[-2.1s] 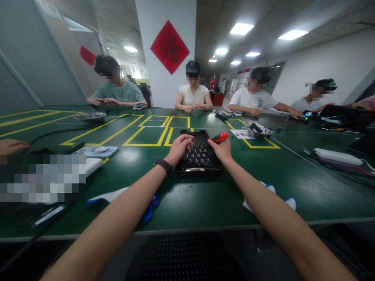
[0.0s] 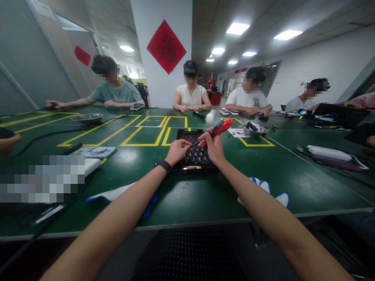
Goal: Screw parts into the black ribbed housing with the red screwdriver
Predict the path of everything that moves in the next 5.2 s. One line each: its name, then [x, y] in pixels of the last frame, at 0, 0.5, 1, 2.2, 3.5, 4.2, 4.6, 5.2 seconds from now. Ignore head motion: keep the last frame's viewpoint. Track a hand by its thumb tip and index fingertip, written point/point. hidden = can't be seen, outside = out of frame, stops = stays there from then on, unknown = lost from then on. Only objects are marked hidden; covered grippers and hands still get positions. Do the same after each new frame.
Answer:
red and black screwdriver: [214, 132] [213, 130] [219, 128] [213, 129] [210, 127] stops
left hand: [191, 146]/[192, 146] [189, 144]/[192, 147] [190, 141]/[191, 147] [202, 149]/[199, 163] [204, 157]/[200, 158] [204, 157]/[202, 157] [205, 156]/[198, 158] [204, 155]/[202, 158]
right hand: [208, 133]/[207, 131] [206, 133]/[203, 132] [214, 128]/[211, 131] [207, 132]/[205, 137] [206, 131]/[202, 133] stops

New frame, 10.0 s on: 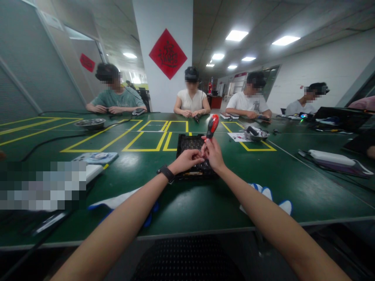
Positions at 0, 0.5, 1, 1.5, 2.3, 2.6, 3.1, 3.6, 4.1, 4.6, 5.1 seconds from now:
red and black screwdriver: [210, 133] [206, 133] [208, 133] [209, 133] [209, 132] [207, 132] [210, 129] [210, 130] [212, 133] [211, 132] [203, 124]
left hand: [205, 161]/[203, 161] [205, 161]/[204, 162] [205, 161]/[202, 162] [206, 162]/[203, 162] [205, 163]/[202, 162] [205, 161]/[205, 162] [206, 159]/[202, 161] [205, 159]/[202, 160] [205, 161]/[203, 162] [205, 160]/[204, 161] [200, 149]/[200, 151]

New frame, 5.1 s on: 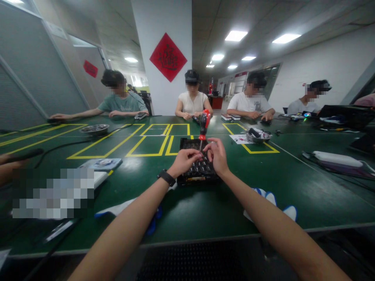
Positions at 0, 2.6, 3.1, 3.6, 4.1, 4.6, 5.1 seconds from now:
red and black screwdriver: [203, 130] [176, 151] stops
black ribbed housing: [198, 162] [298, 171] [295, 171] stops
left hand: [200, 155]/[201, 157] [178, 159]/[174, 164] stops
right hand: [213, 143]/[209, 142] [308, 169]/[309, 171] [307, 188]/[313, 191] [303, 187]/[307, 191] [300, 186]/[310, 192] [302, 185]/[307, 189] [301, 181]/[308, 186]

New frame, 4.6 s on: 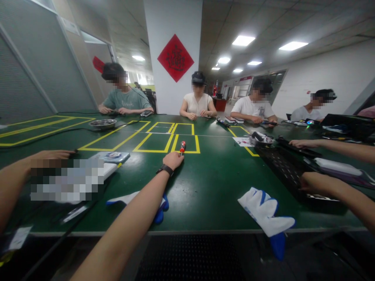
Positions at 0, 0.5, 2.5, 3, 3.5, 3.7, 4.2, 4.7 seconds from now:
black ribbed housing: [295, 173] [295, 173] [295, 173] [295, 174] [296, 174] [297, 174] [298, 176] [260, 172]
right hand: [302, 189]/[307, 192] [302, 185]/[308, 190] [326, 196]/[320, 198] unknown

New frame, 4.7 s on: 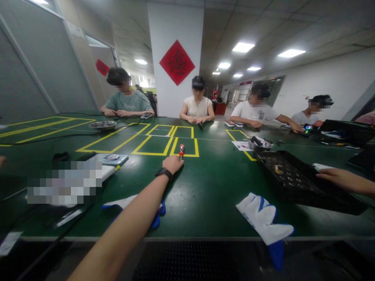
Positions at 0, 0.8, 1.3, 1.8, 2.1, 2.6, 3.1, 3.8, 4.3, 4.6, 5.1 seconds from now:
red and black screwdriver: [182, 152] [176, 134] [215, 144] [218, 155] [220, 155] [221, 152] [224, 153] [225, 154] [222, 153] [219, 152] [222, 150]
black ribbed housing: [259, 176] [200, 169] [202, 171] [201, 170] [201, 170] [201, 170] [202, 169] [202, 170] [201, 171] [198, 169] [199, 163]
left hand: [184, 161]/[179, 164] [181, 148]/[180, 154] [202, 160]/[196, 162] [186, 155]/[182, 157] [187, 155]/[184, 158] [199, 161]/[198, 163] [199, 165]/[198, 159] [191, 151]/[192, 146] [179, 148]/[184, 155] [181, 150]/[185, 153] [179, 153]/[181, 143]

